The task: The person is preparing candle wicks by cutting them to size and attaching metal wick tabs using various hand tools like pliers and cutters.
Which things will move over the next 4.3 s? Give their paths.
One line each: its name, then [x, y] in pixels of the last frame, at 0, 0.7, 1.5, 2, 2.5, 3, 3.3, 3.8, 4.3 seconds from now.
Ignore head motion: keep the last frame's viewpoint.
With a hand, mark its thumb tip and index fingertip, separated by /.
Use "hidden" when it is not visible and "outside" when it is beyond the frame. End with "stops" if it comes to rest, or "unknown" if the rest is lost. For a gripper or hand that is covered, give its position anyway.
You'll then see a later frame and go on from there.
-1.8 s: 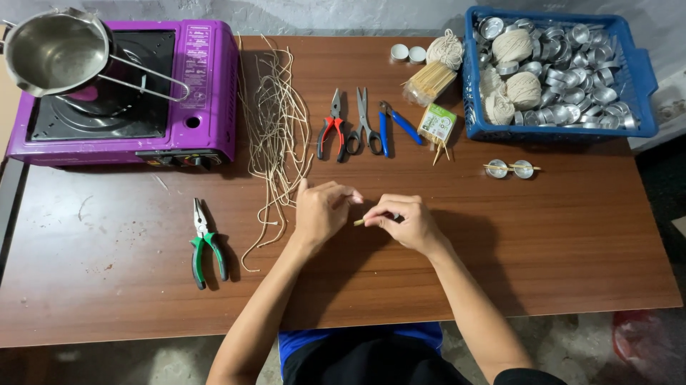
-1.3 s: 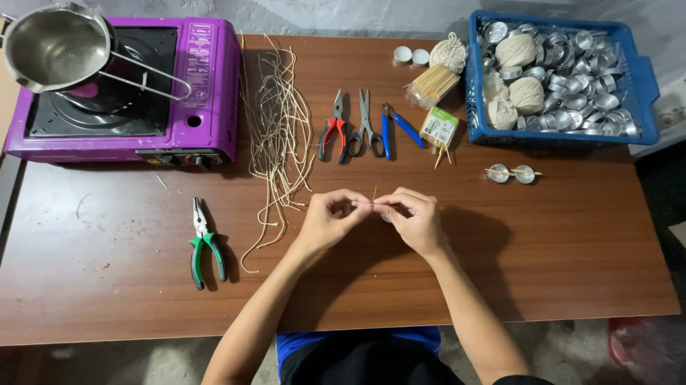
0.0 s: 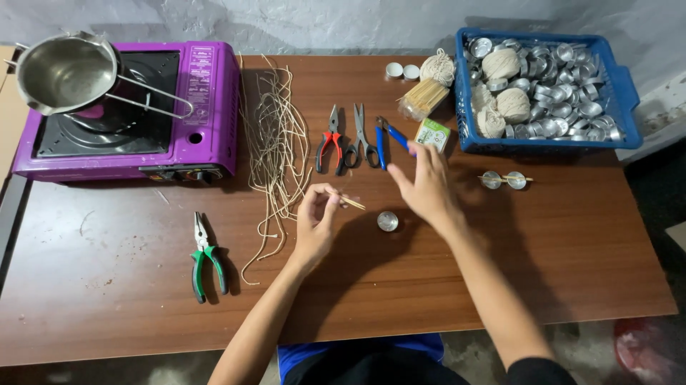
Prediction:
pair of wooden toothpicks: [350, 201] [339, 199] [347, 197] [352, 197] [352, 197] [352, 198] [352, 198] [351, 198] [330, 196]
blue-handled cutters: [389, 138] [386, 138] [378, 223] [370, 224] stops
left hand: [335, 195]/[335, 194] [334, 191]/[337, 181] [347, 196]/[343, 188] [352, 200]/[349, 193] [353, 200]/[351, 193] [354, 200]/[353, 192] [354, 201]/[352, 194] [353, 201]/[351, 194] [326, 189]/[327, 182]
right hand: [388, 167]/[407, 144] [373, 168]/[408, 135] [377, 226]/[366, 232] [368, 225]/[366, 242] [369, 227]/[369, 244] [368, 227]/[362, 242] stops

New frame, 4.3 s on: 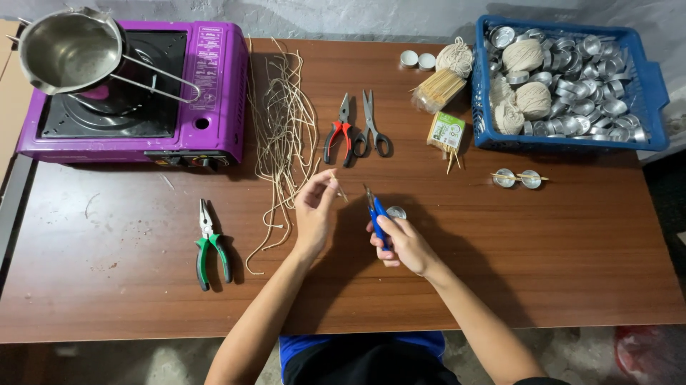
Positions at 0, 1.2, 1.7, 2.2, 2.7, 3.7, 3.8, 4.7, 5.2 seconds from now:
pair of wooden toothpicks: [339, 188] [334, 189] [322, 184] [344, 202] [357, 200] [348, 209] stops
blue-handled cutters: [378, 217] [397, 236] [407, 224] [443, 181] [464, 196] [442, 241] stops
left hand: [335, 181]/[336, 173] [327, 179]/[329, 184] [312, 173]/[317, 176] [344, 184]/[343, 181] [356, 208]/[352, 203] [315, 189]/[311, 187] [315, 186]/[312, 187] [320, 189]/[318, 190] [372, 225]/[371, 218]
right hand: [379, 217]/[369, 231] [398, 217]/[366, 242] [410, 221]/[388, 218] [430, 190]/[449, 167] [434, 209]/[467, 200] [424, 192]/[433, 198] [421, 191]/[430, 197] [428, 203]/[438, 208] [388, 232]/[397, 232]

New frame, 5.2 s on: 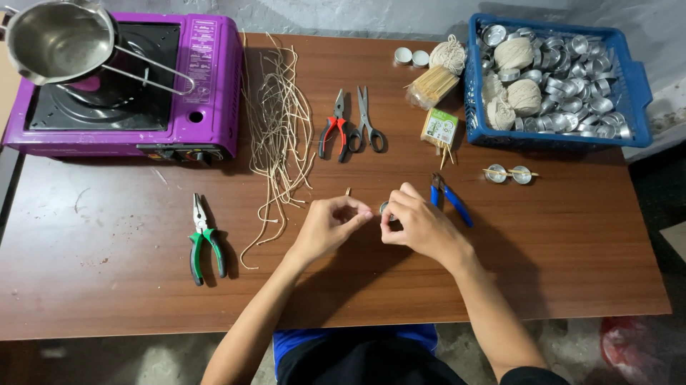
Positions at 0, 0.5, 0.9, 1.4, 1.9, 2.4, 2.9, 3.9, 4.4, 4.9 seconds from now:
pair of wooden toothpicks: [347, 194] [347, 194] [347, 210] [356, 201] [375, 196] [371, 194] [369, 198] [315, 171] [330, 167] [363, 158]
red-handled needle-nose pliers: [337, 124] [337, 124] [337, 124] [337, 124] [337, 124] [337, 124] [337, 124] [336, 117] [375, 147] [389, 197]
left hand: [368, 220]/[367, 212] [317, 222]/[311, 216] [275, 225]/[276, 220] [346, 207]/[345, 192] [366, 195]/[364, 185] [373, 198]/[363, 179] [366, 195]/[358, 180] [307, 170]/[298, 164] [320, 173]/[314, 172] [349, 164]/[345, 165]
right hand: [384, 226]/[393, 226] [379, 213]/[383, 210] [355, 201]/[348, 194] [368, 205]/[369, 200] [381, 201]/[380, 195] [374, 206]/[371, 199] [373, 206]/[371, 201] [319, 141]/[340, 134] [377, 147]/[378, 158] [391, 207]/[376, 209]

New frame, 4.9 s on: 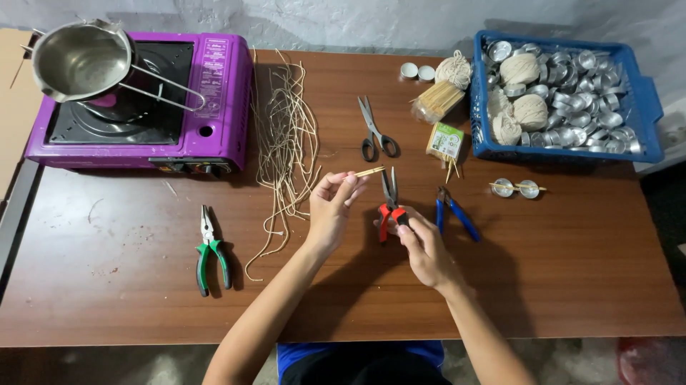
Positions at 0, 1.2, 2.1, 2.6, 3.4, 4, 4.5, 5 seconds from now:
pair of wooden toothpicks: [367, 172] [377, 179] [378, 188] stops
left hand: [353, 177]/[350, 177] [365, 182]/[361, 179] [378, 189]/[378, 186] stops
right hand: [394, 221]/[380, 222] [396, 221]/[392, 223] [399, 232]/[404, 223] [399, 234]/[405, 230] [401, 233]/[406, 228] [397, 232]/[403, 227] [398, 235]/[412, 234] [397, 232]/[407, 233]

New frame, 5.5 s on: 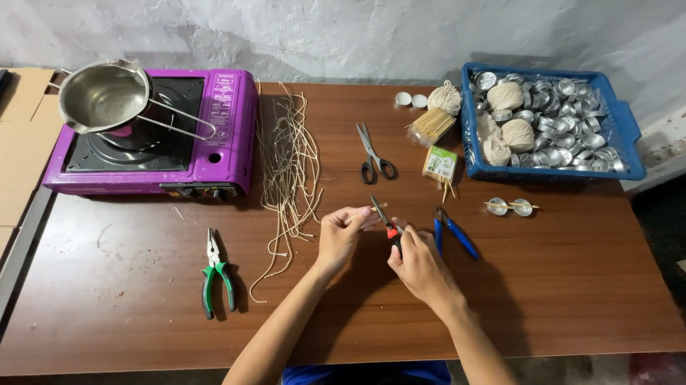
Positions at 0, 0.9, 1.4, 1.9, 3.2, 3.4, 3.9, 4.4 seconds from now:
left hand: [372, 208]/[374, 206] [372, 209]/[374, 208] [372, 209]/[373, 208] [369, 210]/[375, 210] [379, 218]/[373, 209] stops
right hand: [390, 247]/[398, 245] [395, 247]/[400, 243] [393, 248]/[398, 245] [397, 250]/[407, 250] [395, 252]/[403, 257] [395, 251]/[403, 256] [395, 253]/[407, 256] [394, 255]/[402, 254]

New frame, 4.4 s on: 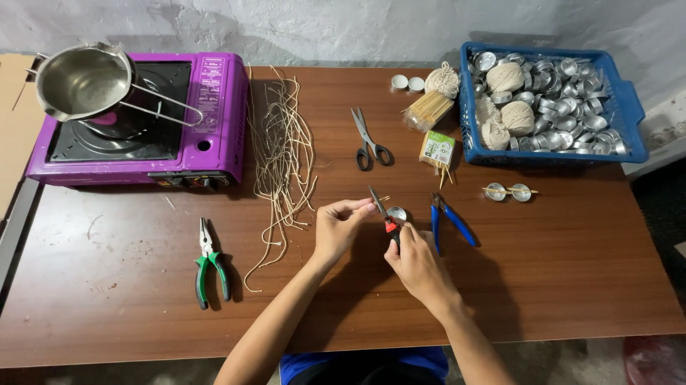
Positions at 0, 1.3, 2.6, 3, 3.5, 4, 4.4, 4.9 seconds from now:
pair of wooden toothpicks: [373, 203] [373, 204] [368, 204] [379, 214] [378, 213] [377, 208] [377, 213] [381, 216]
blue-handled cutters: [446, 218] [446, 218] [446, 218] [446, 218] [446, 218] [444, 216] [435, 243] [415, 246]
red-handled needle-nose pliers: [389, 224] [391, 225] [386, 246] [390, 250] stops
left hand: [375, 206]/[371, 196] [377, 207]/[371, 197] [370, 206]/[362, 200] [382, 219]/[374, 205] [375, 210]/[370, 202] [373, 208]/[369, 203] [378, 210]/[376, 208] [382, 213]/[379, 211]
right hand: [390, 242]/[398, 241] [392, 243]/[400, 242] [382, 270]/[400, 261] [393, 221]/[393, 211] [385, 223]/[384, 212] [430, 244]/[462, 220] [444, 254]/[421, 241] [419, 248]/[405, 251]

